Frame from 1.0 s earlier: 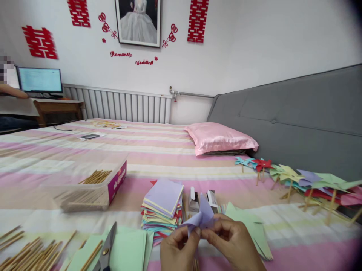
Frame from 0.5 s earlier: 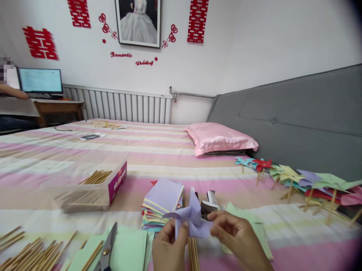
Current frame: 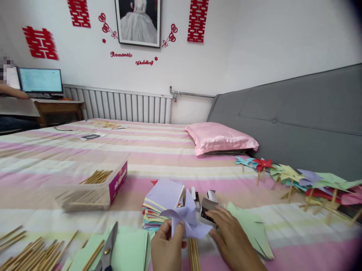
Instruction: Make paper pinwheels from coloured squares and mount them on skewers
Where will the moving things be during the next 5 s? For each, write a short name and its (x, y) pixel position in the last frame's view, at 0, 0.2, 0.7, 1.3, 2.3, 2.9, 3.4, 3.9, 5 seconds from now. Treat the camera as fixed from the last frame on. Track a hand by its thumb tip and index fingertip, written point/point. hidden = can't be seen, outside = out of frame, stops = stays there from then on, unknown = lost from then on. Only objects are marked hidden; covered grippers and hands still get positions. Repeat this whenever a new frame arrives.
purple paper pinwheel: (187, 217) (195, 224) (199, 227) (199, 227) (200, 227) (200, 226) (198, 225) (198, 224) (184, 214)
left hand: (185, 219)/(184, 224) (194, 224)/(194, 227) (197, 227)/(199, 233) (197, 227)/(199, 231) (197, 228)/(200, 233) (197, 227)/(199, 232) (195, 226)/(198, 229) (195, 226)/(198, 229) (184, 217)/(184, 224)
right hand: (214, 228)/(205, 215) (217, 229)/(205, 219) (220, 229)/(209, 228) (218, 228)/(213, 231) (221, 230)/(210, 231) (217, 226)/(210, 228) (216, 219)/(209, 219) (217, 218)/(211, 211) (211, 231)/(203, 223)

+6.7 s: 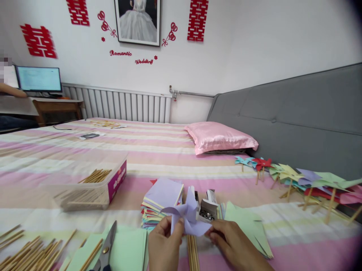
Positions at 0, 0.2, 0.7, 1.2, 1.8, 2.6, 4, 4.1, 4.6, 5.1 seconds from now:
purple paper pinwheel: (186, 214) (186, 214) (187, 214) (188, 215) (196, 219) (202, 224) (203, 229) (203, 229) (206, 230) (202, 230)
left hand: (185, 217)/(184, 224) (185, 217)/(184, 224) (185, 217)/(185, 226) (186, 218)/(187, 225) (196, 223)/(197, 232) (204, 232)/(204, 234) (203, 232)/(205, 233) (203, 232)/(205, 236) (206, 232)/(209, 239) (204, 230)/(205, 240)
right hand: (215, 232)/(208, 240) (218, 236)/(209, 241) (221, 246)/(212, 247) (218, 242)/(212, 247) (206, 234)/(206, 240) (205, 232)/(202, 237) (203, 231)/(200, 228) (203, 231)/(201, 229) (207, 229)/(204, 229) (210, 231)/(200, 226)

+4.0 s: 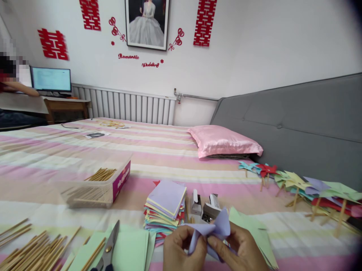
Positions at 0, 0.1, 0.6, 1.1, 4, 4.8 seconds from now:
purple paper pinwheel: (208, 233) (208, 233) (210, 234) (206, 234) (241, 244) (215, 246)
wooden skewer: hidden hidden hidden hidden (212, 237) (187, 232)
left hand: (207, 236)/(209, 237) (207, 236)/(209, 240) (210, 237)/(213, 243) (208, 234)/(208, 245) (212, 239)/(220, 245) (188, 237)/(199, 242)
right hand: (208, 235)/(204, 232) (208, 235)/(205, 233) (211, 233)/(208, 233) (215, 235)/(204, 230) (243, 243)/(238, 238) (220, 247)/(216, 240)

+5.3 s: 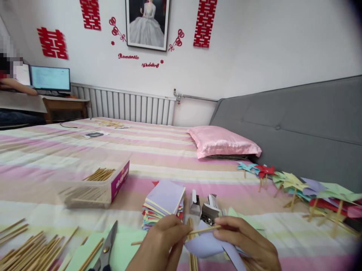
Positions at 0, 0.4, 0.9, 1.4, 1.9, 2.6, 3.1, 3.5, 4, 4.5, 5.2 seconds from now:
wooden skewer: (186, 233) (186, 234) (186, 234) (186, 235) (186, 235) (187, 233) (188, 236) (187, 234) (187, 233) (187, 232) (140, 248)
left hand: (187, 236)/(196, 246) (186, 237)/(196, 251) (187, 236)/(197, 249) (185, 238)/(192, 253) (185, 237)/(190, 255) (183, 236)/(193, 247) (187, 237)/(197, 246) (186, 237)/(194, 248) (186, 235)/(194, 247) (181, 237)/(193, 248) (187, 242)/(200, 256)

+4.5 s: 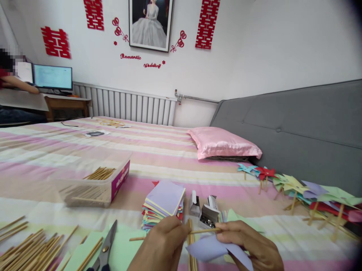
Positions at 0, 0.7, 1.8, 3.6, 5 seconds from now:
purple paper pinwheel: (217, 246) (218, 245) (210, 197) (179, 187) (169, 206)
wooden skewer: (187, 233) (139, 248) (203, 222) (180, 225) (166, 256)
metal thumbtack: hidden hidden (211, 196) (180, 186) (169, 206)
left hand: (181, 237)/(193, 249) (187, 243)/(200, 257) (207, 231)/(207, 233) (169, 231)/(161, 222) (160, 239)/(156, 241)
right hand: (223, 246)/(219, 240) (224, 240)/(223, 239) (228, 212)/(223, 226) (177, 241)/(172, 254) (162, 270)/outside

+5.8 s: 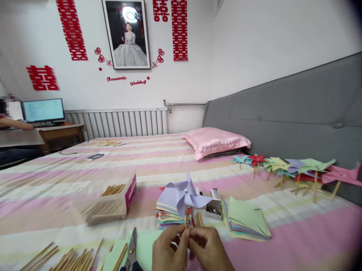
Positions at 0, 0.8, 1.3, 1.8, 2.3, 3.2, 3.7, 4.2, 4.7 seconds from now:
purple paper pinwheel: (186, 193) (200, 200) (201, 201) (214, 207) (213, 208) (199, 182) (202, 180) (198, 180) (198, 179)
wooden skewer: (187, 224) (192, 227) (192, 227) (198, 233) (198, 232) (192, 218) (196, 215) stops
metal thumbtack: (186, 191) (200, 199) (201, 200) hidden hidden (199, 182) (202, 179) (198, 179) (198, 179)
left hand: (189, 230)/(190, 229) (190, 233)/(194, 239) (191, 235)/(194, 240) (192, 240)/(197, 248) (192, 241)/(196, 248) (192, 234)/(195, 234) (195, 240)/(200, 237) (191, 246)/(198, 247) (190, 247)/(198, 248)
right hand: (182, 238)/(179, 246) (213, 209)/(212, 210) (211, 213)/(207, 205) (212, 209)/(208, 204) (209, 208)/(206, 206) (207, 213)/(203, 202) (193, 222)/(191, 229) stops

